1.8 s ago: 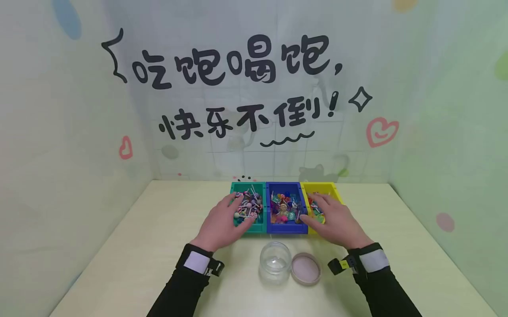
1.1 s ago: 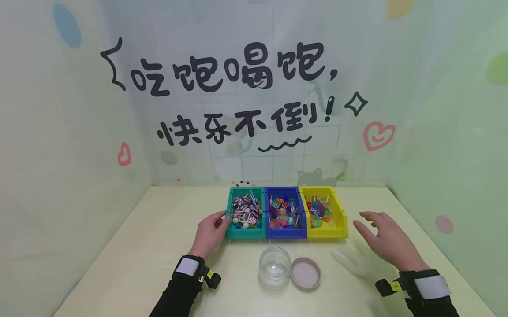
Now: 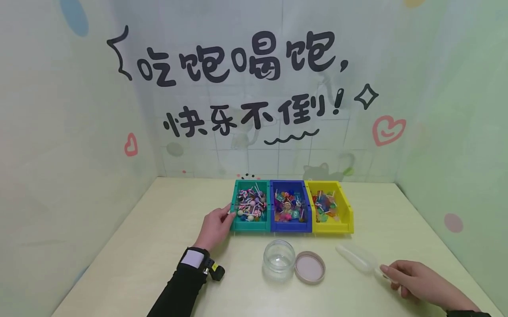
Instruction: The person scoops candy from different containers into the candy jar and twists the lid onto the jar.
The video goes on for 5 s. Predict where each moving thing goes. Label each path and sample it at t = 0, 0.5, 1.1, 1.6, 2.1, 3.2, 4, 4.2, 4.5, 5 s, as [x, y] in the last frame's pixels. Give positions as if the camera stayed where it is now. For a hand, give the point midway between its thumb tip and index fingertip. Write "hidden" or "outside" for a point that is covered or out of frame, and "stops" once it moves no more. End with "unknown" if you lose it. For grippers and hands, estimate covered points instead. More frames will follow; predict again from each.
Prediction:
translucent plastic scoop: [367, 264] [367, 263] [360, 233] [330, 209] [297, 205] [260, 212] [255, 209] [252, 207] stops
right hand: [375, 269] [373, 272] [368, 243] [339, 219] [305, 209] [262, 207] [260, 216] [255, 218] [251, 214] [249, 213]

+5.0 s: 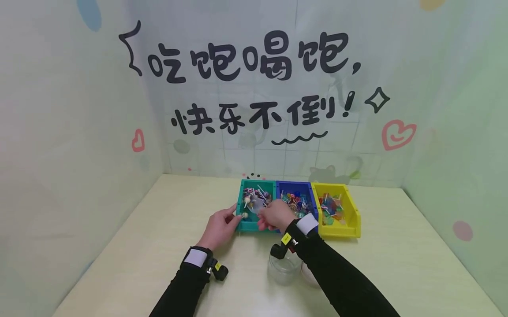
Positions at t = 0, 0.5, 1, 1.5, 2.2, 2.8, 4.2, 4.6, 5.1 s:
translucent plastic scoop: [258, 205] [263, 205] [271, 202] [281, 198] [306, 206] [334, 224] [322, 248] [320, 245] [326, 234]
left hand: [237, 207] [237, 207] [237, 207] [234, 200] [258, 222] [279, 250] [281, 253] [281, 253] [273, 235]
right hand: [255, 213] [267, 214] [277, 213] [289, 209] [318, 218] [346, 235] [335, 248] [335, 248] [339, 243]

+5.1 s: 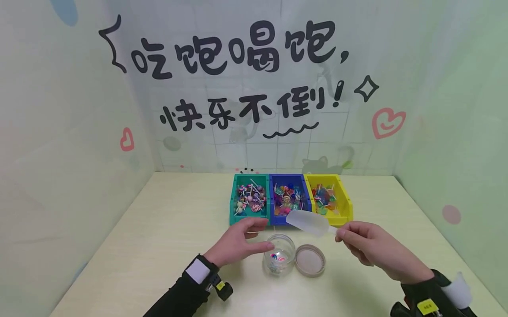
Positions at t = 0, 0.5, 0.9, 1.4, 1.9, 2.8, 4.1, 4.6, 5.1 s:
translucent plastic scoop: [317, 225] [327, 204] [331, 195] [325, 191] [305, 201] [290, 203] [296, 197] [300, 194] [312, 195]
left hand: [266, 229] [247, 199] [231, 189] [231, 195] [232, 195] [231, 195] [231, 195] [232, 195] [248, 215]
right hand: [330, 234] [339, 217] [343, 207] [333, 201] [311, 202] [291, 212] [299, 209] [307, 206] [321, 205]

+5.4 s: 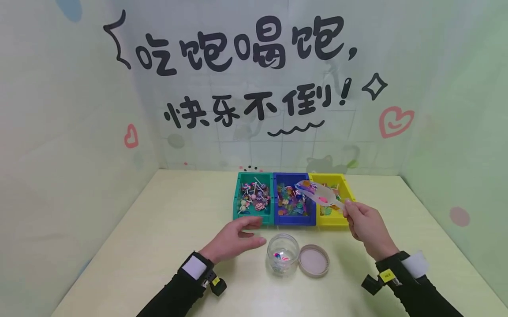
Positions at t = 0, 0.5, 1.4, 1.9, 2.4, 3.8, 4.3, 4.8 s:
translucent plastic scoop: [325, 196] [335, 205] [321, 237] [321, 240] [321, 243] [363, 191] [367, 186] [356, 191]
left hand: [260, 225] [272, 239] [277, 245] [277, 246] [277, 246] [240, 187] [232, 187] [235, 192]
right hand: [337, 206] [351, 213] [341, 236] [339, 237] [339, 240] [373, 205] [373, 199] [363, 199]

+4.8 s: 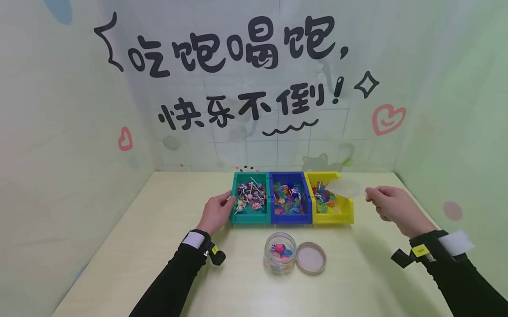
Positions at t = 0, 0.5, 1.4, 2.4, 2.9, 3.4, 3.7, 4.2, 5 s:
translucent plastic scoop: [351, 188] [342, 202] [323, 195] [331, 187] [336, 185] [334, 185] [332, 189] [322, 211] [310, 236]
left hand: [231, 192] [230, 192] [231, 192] [227, 186] [242, 195] [260, 221] [270, 236] [277, 246] [276, 246]
right hand: [357, 196] [345, 202] [323, 203] [335, 202] [343, 199] [348, 202] [351, 206] [348, 225] [336, 238]

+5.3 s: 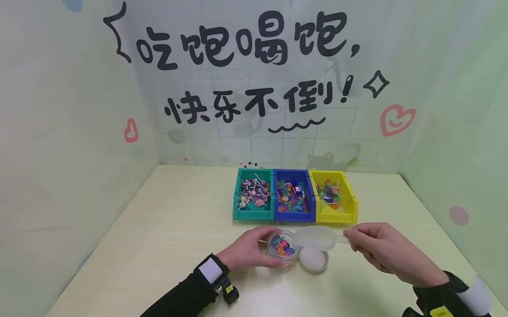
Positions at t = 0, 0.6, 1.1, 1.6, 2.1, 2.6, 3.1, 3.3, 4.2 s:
translucent plastic scoop: [323, 238] [343, 230] [365, 239] [371, 245] [372, 249] stops
right hand: [342, 238] [361, 239] [378, 250] [382, 254] [381, 255] [401, 231] [341, 217] [314, 231] [305, 251]

